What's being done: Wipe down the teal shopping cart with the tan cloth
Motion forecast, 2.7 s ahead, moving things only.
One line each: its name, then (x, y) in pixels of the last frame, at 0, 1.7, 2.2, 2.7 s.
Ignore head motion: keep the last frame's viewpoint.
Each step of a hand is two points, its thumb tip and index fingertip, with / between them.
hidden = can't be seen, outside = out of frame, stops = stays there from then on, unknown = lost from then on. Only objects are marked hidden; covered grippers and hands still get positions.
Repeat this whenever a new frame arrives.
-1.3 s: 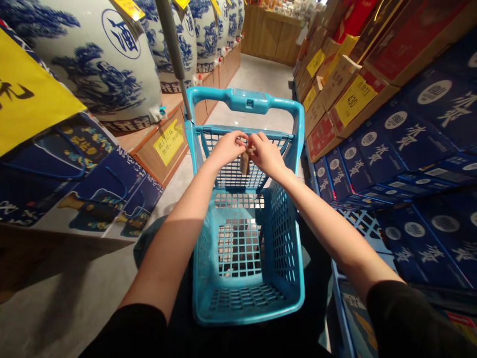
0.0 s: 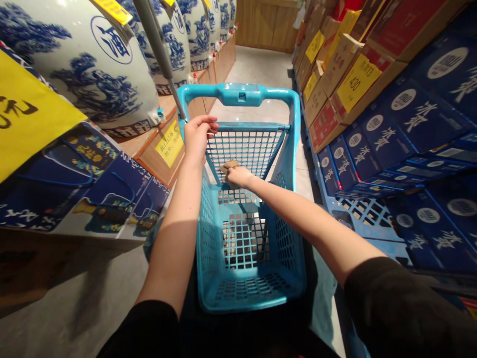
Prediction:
tan cloth: (230, 167) (215, 163) (214, 161) (214, 167)
right hand: (227, 178)/(226, 177) (221, 165)/(218, 167) (224, 166)/(223, 166) (221, 171)/(217, 170)

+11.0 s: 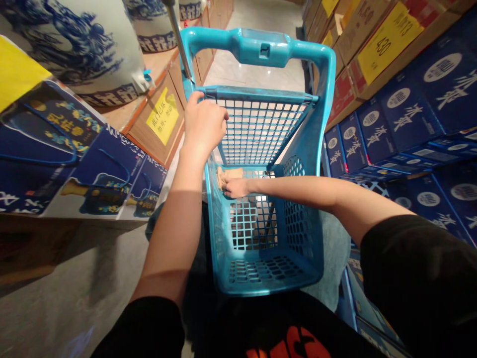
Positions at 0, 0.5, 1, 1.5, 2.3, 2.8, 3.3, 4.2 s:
tan cloth: (227, 176) (227, 167) (231, 170) (255, 168) (253, 168) (252, 169) (256, 172) (292, 97)
teal shopping cart: (257, 177) (256, 176) (252, 174) (251, 177) (254, 170) (252, 170) (251, 174) (246, 180)
left hand: (227, 118)/(233, 120) (225, 116)/(229, 116) (220, 119)/(227, 113) (223, 113)/(230, 114) (232, 145)/(229, 146) stops
right hand: (226, 194)/(227, 192) (219, 181)/(215, 175) (234, 178)/(227, 173) (244, 174)/(244, 168) (247, 179)/(246, 171) (246, 178)/(241, 175) (251, 181)/(246, 173) (281, 111)/(280, 97)

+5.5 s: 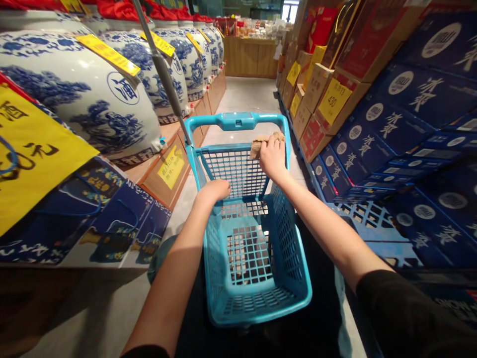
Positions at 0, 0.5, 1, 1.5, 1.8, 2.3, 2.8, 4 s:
tan cloth: (262, 145) (266, 142) (261, 140) (262, 141) (263, 141) (262, 140) (257, 141) (209, 153)
right hand: (265, 151)/(264, 147) (268, 148)/(264, 148) (262, 151)/(263, 142) (263, 150)/(263, 144) (262, 149)/(263, 146) (262, 149)/(265, 147) (257, 156)/(259, 144) (221, 154)/(217, 152)

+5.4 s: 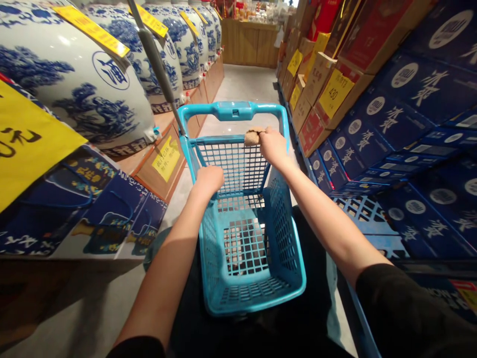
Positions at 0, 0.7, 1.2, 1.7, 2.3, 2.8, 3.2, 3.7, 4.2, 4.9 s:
tan cloth: (253, 137) (246, 141) (252, 140) (234, 142) (241, 142) (205, 149) (212, 146) (219, 142) (201, 145) (206, 144)
left hand: (219, 174)/(218, 177) (190, 158)/(190, 139) (195, 160)/(191, 137) (198, 162)/(180, 133) (193, 156)/(176, 130) (192, 127)/(166, 97) (188, 128)/(164, 96) (187, 126)/(171, 102) stops
right hand: (264, 140)/(258, 140) (254, 142)/(247, 142) (259, 140)/(254, 142) (240, 143)/(233, 143) (247, 143)/(242, 142) (215, 147)/(208, 148) (219, 144)/(216, 146) (228, 144)/(225, 146) (209, 144)/(205, 145) (216, 144)/(214, 145)

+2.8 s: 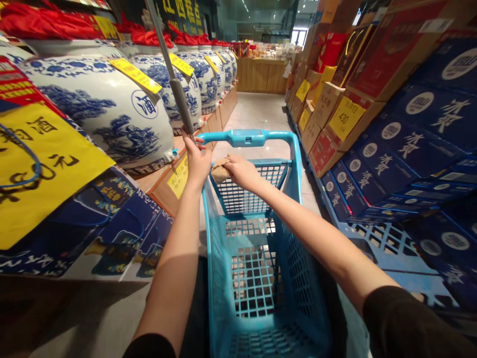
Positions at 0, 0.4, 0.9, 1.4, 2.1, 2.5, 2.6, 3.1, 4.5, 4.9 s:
tan cloth: (221, 171) (228, 168) (235, 165) (218, 168) (223, 167) (241, 168) (256, 165) (232, 165) (249, 161) (239, 160)
left hand: (211, 151)/(191, 125) (208, 152)/(190, 124) (207, 151)/(195, 130) (210, 149)/(193, 128) (210, 151)/(195, 127) (205, 152)/(194, 129) (206, 152)/(195, 128) (209, 156)/(193, 129) (201, 151)/(189, 129) (202, 154)/(190, 128)
right hand: (232, 170)/(224, 170) (235, 167)/(232, 168) (244, 167)/(240, 168) (226, 167)/(222, 167) (233, 167)/(230, 167) (251, 169)/(245, 168) (265, 169)/(260, 167) (239, 165)/(237, 167) (254, 168)/(254, 164) (244, 165)/(244, 163)

